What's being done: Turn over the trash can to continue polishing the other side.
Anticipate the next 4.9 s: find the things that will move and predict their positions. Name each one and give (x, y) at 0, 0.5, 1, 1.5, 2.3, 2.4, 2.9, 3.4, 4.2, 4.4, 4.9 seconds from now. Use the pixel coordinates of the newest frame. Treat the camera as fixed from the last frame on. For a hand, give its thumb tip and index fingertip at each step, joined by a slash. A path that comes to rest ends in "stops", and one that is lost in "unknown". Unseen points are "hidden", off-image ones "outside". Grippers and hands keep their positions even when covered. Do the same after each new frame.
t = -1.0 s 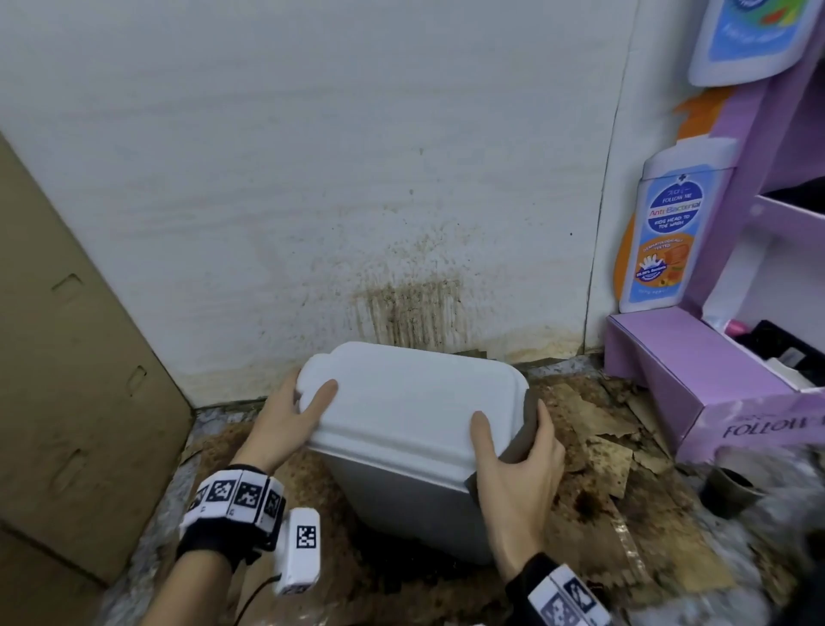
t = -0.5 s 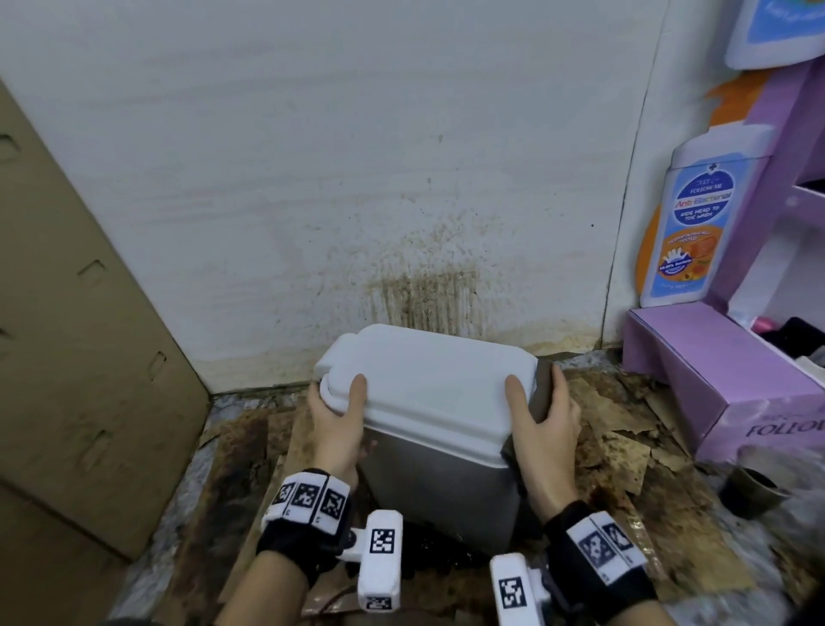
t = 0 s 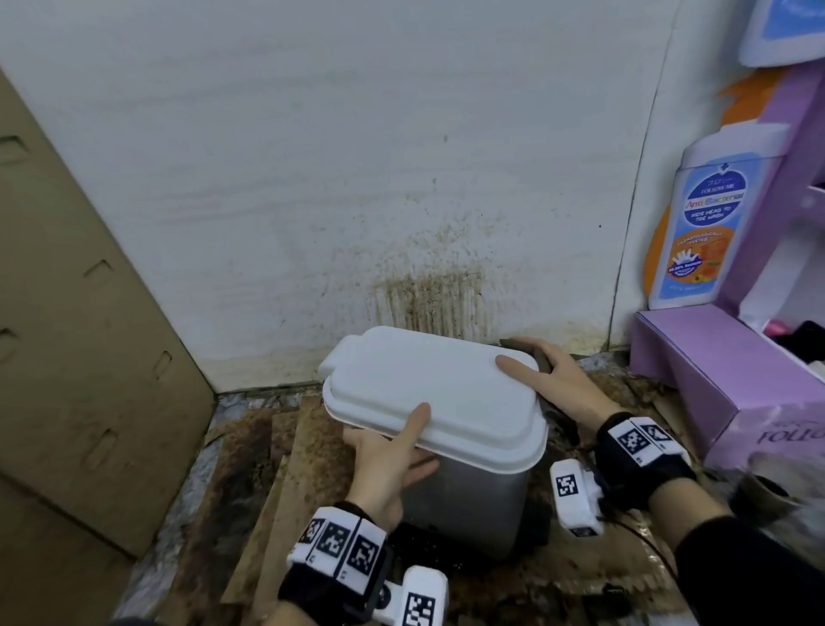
dark brown sandpaper sheet: (531, 361) (537, 375) (533, 421) (529, 417) (514, 387) (516, 391) (514, 407) (520, 420) (451, 416) (442, 404) (449, 344)
left hand: (428, 411)/(407, 398) (422, 413)/(372, 386) (406, 394)/(388, 367) (400, 393)/(377, 379) (424, 406)/(374, 383) (425, 404)/(378, 379) (408, 400)/(391, 369) (402, 398)/(373, 370) (380, 408)/(374, 377) stops
right hand: (503, 356)/(504, 338) (504, 367)/(511, 346) (502, 399)/(531, 375) (502, 386)/(518, 366) (482, 383)/(490, 354) (484, 384)/(494, 355) (484, 394)/(510, 371) (516, 387)/(515, 366) (427, 422)/(411, 378) (421, 416)/(404, 375) (427, 343)/(419, 317)

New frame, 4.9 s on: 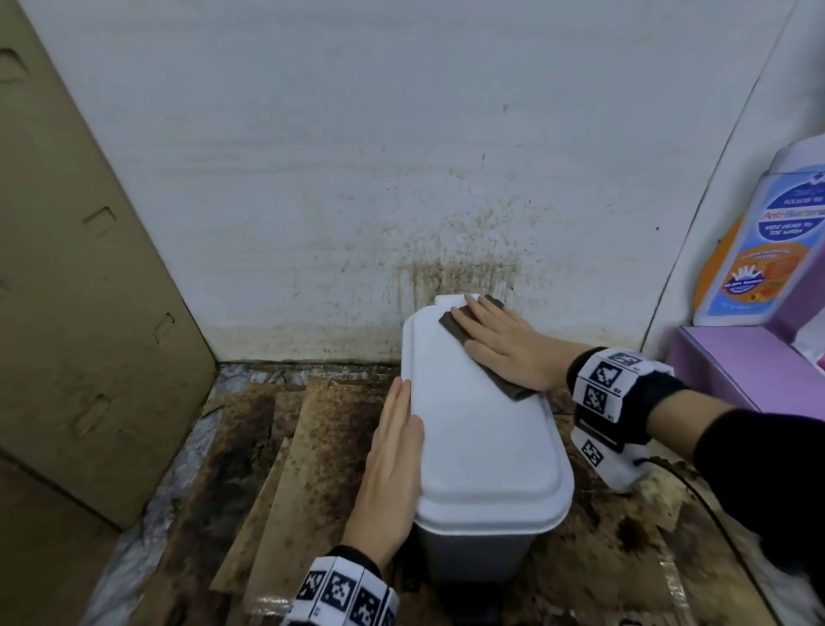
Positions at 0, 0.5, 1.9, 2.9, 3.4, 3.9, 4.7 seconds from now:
dark brown sandpaper sheet: (490, 346) (508, 407) (496, 437) (513, 438) (635, 432) outside outside
left hand: (417, 414)/(408, 374) (417, 416)/(408, 378) (432, 395)/(419, 383) (468, 407)/(447, 418) (563, 381)/(543, 408) outside outside
right hand: (466, 343)/(457, 310) (492, 403)/(513, 348) (519, 427)/(527, 370) (558, 419)/(552, 441) (700, 406)/(727, 454) outside outside

